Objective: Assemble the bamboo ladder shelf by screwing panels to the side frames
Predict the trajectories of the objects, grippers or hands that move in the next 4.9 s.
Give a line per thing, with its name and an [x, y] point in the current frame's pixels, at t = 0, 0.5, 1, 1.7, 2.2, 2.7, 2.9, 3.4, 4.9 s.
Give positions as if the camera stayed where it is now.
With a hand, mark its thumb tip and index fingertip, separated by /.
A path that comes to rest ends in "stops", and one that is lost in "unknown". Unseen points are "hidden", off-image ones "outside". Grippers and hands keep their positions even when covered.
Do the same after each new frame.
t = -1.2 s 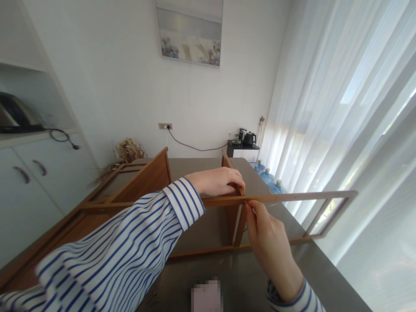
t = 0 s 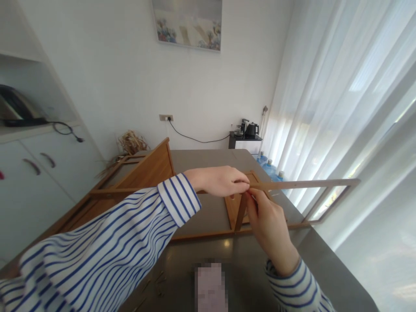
bamboo shelf panel: [242, 201] [242, 201] [254, 201] [255, 195] [252, 192] [243, 188] [239, 186] [236, 184] [232, 191]
left hand: [252, 188]/[246, 195] [247, 203]/[249, 187] [244, 201]/[244, 188] [244, 195]/[240, 194] [253, 200]/[239, 193] [252, 194]/[240, 190] [252, 194]/[246, 183] [250, 189]/[258, 178] [239, 185]/[245, 177]
right hand: [250, 199]/[246, 195] [289, 212]/[281, 209] [277, 212]/[281, 214] [283, 204]/[284, 201] [279, 194]/[280, 190] unknown

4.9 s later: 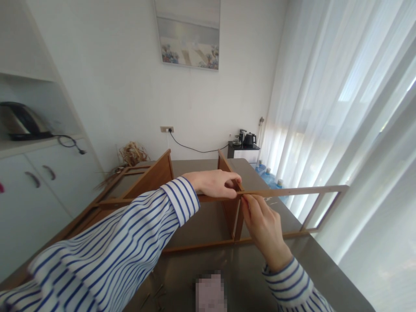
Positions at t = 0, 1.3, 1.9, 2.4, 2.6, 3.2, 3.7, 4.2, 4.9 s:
left hand: [236, 194]/[242, 186] [237, 191]/[241, 190] [238, 190]/[241, 189] [238, 190]/[242, 191] stops
right hand: [247, 204]/[244, 197] [248, 204]/[246, 199] [248, 204]/[246, 199] [250, 199]/[247, 197] [250, 198]/[247, 197] [248, 198]/[244, 198] [247, 198]/[245, 198] [247, 198]/[246, 200] [255, 203]/[249, 197]

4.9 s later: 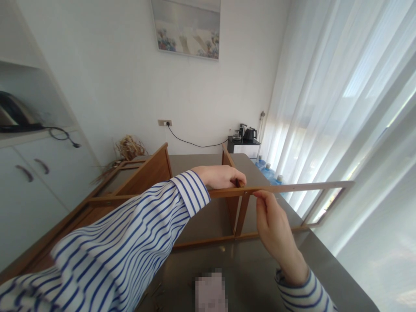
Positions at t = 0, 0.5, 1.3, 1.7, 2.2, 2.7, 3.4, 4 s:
silver hex key: hidden hidden [257, 233] [256, 225] [255, 214] [254, 202] [250, 199] [249, 201]
left hand: [234, 187]/[244, 191] [235, 187]/[243, 191] [236, 189]/[245, 191] [241, 181]/[245, 188] [246, 182]/[243, 189] stops
right hand: [260, 202]/[253, 196] [250, 197]/[247, 196] [257, 235]/[249, 230] [261, 230]/[253, 227] [260, 224]/[255, 226] [263, 218]/[260, 210] [256, 220]/[251, 213] [252, 211]/[259, 228]

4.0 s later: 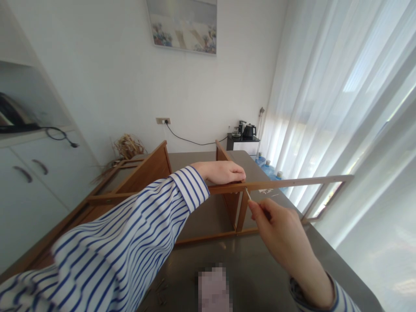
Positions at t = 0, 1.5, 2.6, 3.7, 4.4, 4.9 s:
right hand: [252, 206]/[259, 222] [255, 199]/[250, 198] [256, 212]/[255, 203] [254, 213]/[250, 204] [254, 201]/[249, 200] [253, 217]/[246, 200]

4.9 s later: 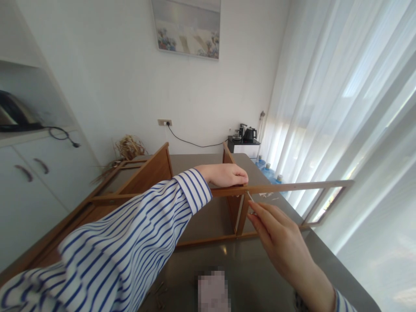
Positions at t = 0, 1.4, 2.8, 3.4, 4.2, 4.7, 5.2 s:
right hand: [255, 220]/[248, 203] [255, 213]/[250, 204] [255, 214]/[249, 206] [256, 216]/[252, 206] [253, 211]/[254, 201] [250, 218]/[247, 204] [257, 211]/[251, 207]

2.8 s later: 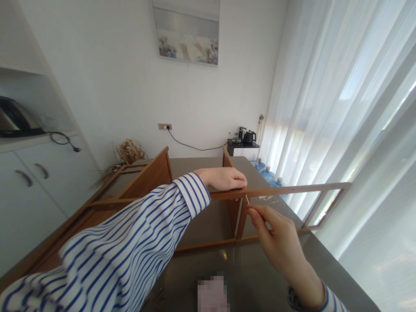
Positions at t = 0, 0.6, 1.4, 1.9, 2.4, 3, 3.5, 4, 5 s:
right hand: [253, 217]/[247, 210] [255, 219]/[251, 210] [252, 214]/[253, 204] [249, 222]/[246, 207] [256, 214]/[250, 211] [255, 216]/[250, 208] [254, 219]/[249, 209] [252, 209]/[249, 206] [251, 216]/[245, 209]

